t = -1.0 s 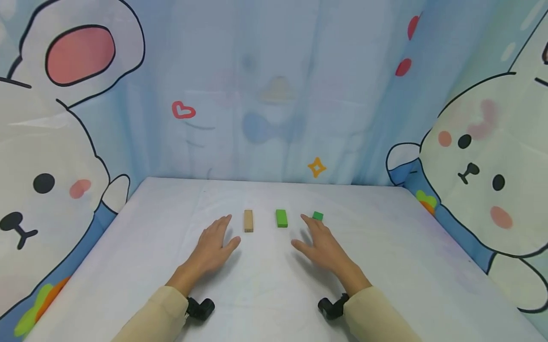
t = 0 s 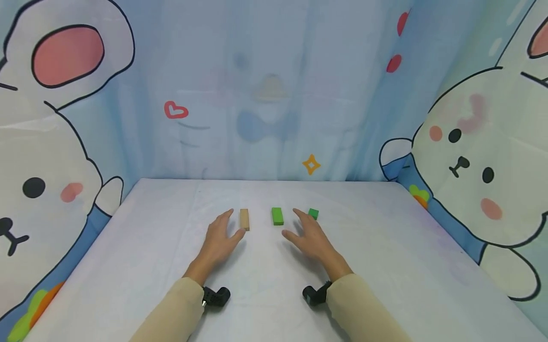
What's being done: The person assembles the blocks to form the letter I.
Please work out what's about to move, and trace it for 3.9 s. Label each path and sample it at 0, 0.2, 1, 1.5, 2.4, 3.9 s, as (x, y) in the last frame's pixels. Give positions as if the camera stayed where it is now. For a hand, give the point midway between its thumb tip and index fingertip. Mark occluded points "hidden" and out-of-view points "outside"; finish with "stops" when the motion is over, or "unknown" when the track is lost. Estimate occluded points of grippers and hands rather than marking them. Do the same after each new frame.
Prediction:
right hand: (303, 219) (304, 217) (298, 217) (296, 216) (293, 213) (292, 212)

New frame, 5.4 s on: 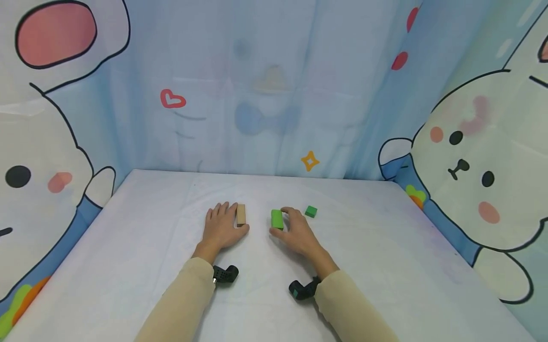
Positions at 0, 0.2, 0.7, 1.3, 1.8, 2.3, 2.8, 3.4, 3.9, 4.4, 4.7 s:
light green rectangular block: (277, 219) (276, 220) (277, 224) (277, 226) (277, 229) (276, 232) (275, 237) (276, 241) (275, 244) (274, 249) (273, 251)
right hand: (292, 217) (291, 218) (292, 222) (292, 224) (292, 227) (290, 230) (290, 234) (290, 238) (290, 242) (288, 247) (287, 249)

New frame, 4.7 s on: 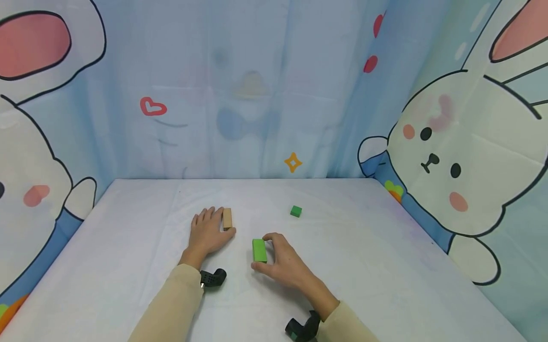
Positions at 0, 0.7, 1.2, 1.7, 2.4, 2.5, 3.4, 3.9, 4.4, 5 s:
plain wooden rectangular block: (227, 219) (227, 219) (227, 219) (227, 219) (226, 218) (227, 219) (232, 221) (241, 222) (244, 224) (249, 226)
light green rectangular block: (259, 251) (260, 256) (260, 262) stops

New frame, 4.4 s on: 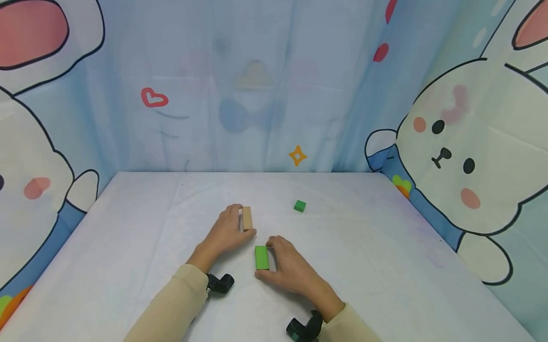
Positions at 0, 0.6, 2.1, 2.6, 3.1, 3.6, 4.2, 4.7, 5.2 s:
plain wooden rectangular block: (247, 219) (252, 221) (257, 227) (258, 229) stops
left hand: (264, 215) (269, 218) (274, 224) stops

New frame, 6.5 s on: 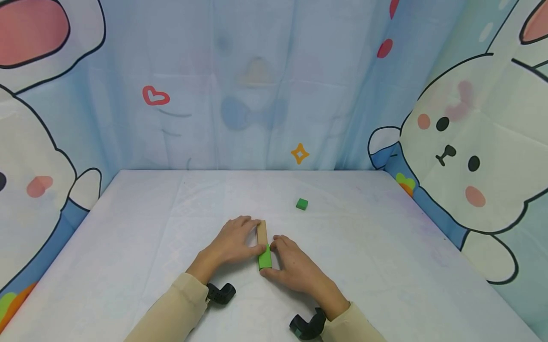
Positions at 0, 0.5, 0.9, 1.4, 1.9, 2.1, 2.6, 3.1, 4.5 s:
right hand: (281, 256) (281, 256) (281, 256) (288, 244) (300, 229) (302, 225) (307, 214) (310, 210) (320, 204)

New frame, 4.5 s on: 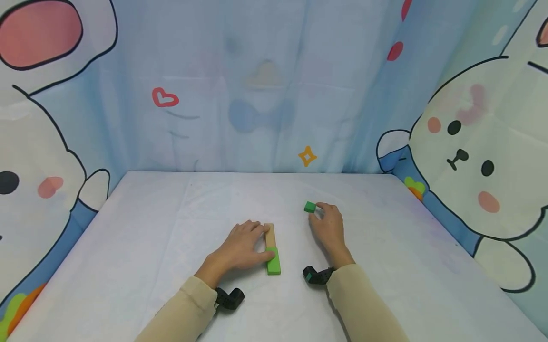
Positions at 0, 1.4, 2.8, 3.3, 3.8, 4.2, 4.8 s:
small dark green block: (310, 207) (309, 207) (298, 203) (289, 203) (280, 204) (274, 206) (269, 211)
right hand: (328, 207) (329, 206) (318, 202) (309, 202) (301, 203) (294, 205) (290, 208)

